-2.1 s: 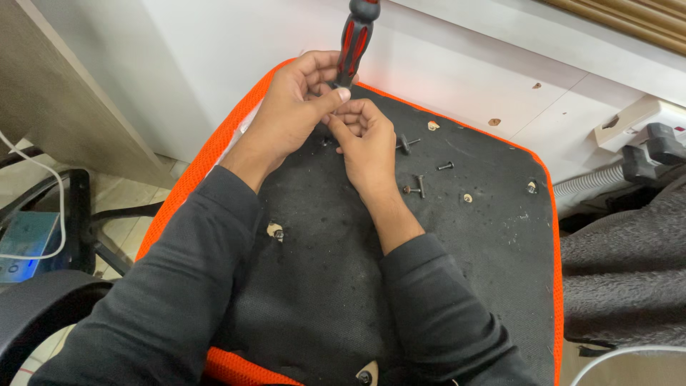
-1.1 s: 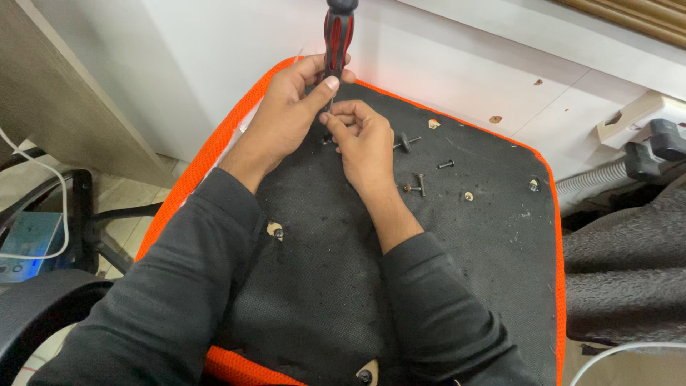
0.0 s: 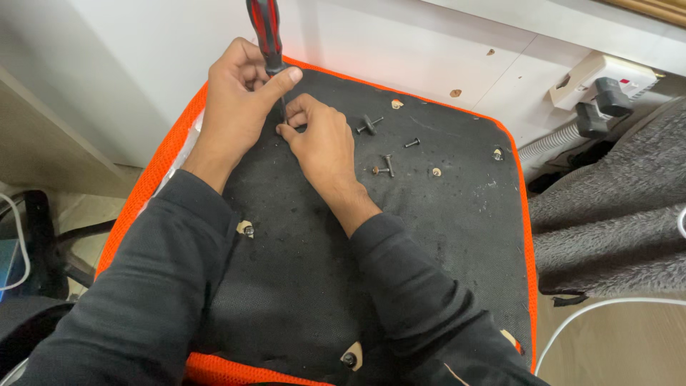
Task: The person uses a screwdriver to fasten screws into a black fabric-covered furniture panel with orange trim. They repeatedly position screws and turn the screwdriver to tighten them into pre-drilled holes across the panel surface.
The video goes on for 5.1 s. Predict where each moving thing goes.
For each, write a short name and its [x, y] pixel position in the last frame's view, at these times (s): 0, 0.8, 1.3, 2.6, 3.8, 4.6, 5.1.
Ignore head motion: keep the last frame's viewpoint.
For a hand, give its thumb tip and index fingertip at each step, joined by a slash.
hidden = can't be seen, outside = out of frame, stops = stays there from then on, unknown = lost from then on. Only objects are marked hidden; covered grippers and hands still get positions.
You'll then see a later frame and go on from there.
red and black screwdriver: [271, 51] [277, 56] [279, 56] [273, 38] [281, 29] stops
left hand: [294, 73]/[275, 68] [291, 86]/[292, 60] [291, 93]/[283, 82] [287, 88]/[281, 90] [282, 128]/[283, 115] [283, 132]/[280, 124] [283, 133]/[277, 125]
right hand: [280, 128]/[288, 119] [280, 128]/[289, 122] [281, 130]/[299, 105] [256, 31]/outside [267, 21]/outside [259, 14]/outside [249, 3]/outside

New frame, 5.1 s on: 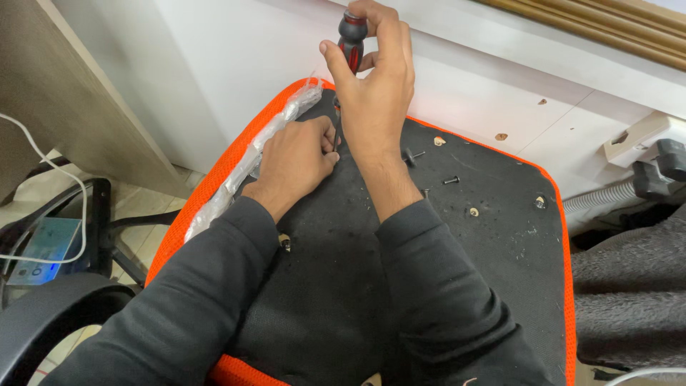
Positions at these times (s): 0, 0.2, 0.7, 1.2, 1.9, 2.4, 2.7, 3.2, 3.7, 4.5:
red and black screwdriver: [347, 71] [345, 67] [342, 68] [344, 62] [354, 70] [345, 68] [355, 71] [363, 72] [366, 70] [361, 74]
left hand: [333, 158]/[328, 151] [333, 159]/[329, 150] [333, 159]/[330, 151] [337, 159]/[338, 148] [340, 157]/[339, 146] [343, 158]/[335, 148] [342, 157]/[339, 146] [340, 155]/[346, 140] [338, 157]/[346, 143] [340, 161]/[339, 150]
right hand: [326, 43]/[351, 7] [327, 43]/[350, 5] [326, 42]/[345, 0] [334, 52]/[348, 4] [341, 59]/[369, 5] [338, 61]/[360, 2] [332, 64]/[375, 8] [349, 66]/[390, 10] [358, 67]/[396, 7] [345, 57]/[374, 14]

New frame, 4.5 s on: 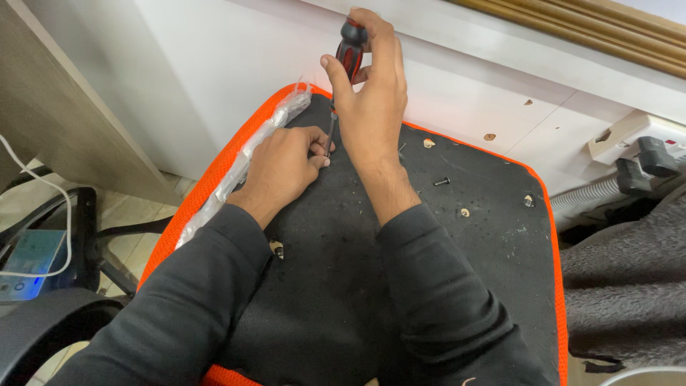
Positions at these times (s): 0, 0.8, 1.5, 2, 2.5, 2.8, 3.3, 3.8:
red and black screwdriver: [344, 75] [345, 75] [347, 74] [343, 75] [335, 72] [340, 74] [336, 74] [326, 73]
left hand: [327, 162]/[326, 151] [326, 164]/[323, 151] [324, 162]/[324, 150] [324, 164]/[321, 153] [327, 162]/[322, 150] [331, 146]/[336, 136] [329, 145]/[336, 125] [329, 142]/[334, 133]
right hand: [327, 59]/[354, 16] [340, 66]/[367, 15] [339, 67]/[368, 7] [329, 56]/[356, 12] [330, 55]/[350, 3] [325, 50]/[353, 9] [329, 54]/[350, 7] [321, 52]/outside

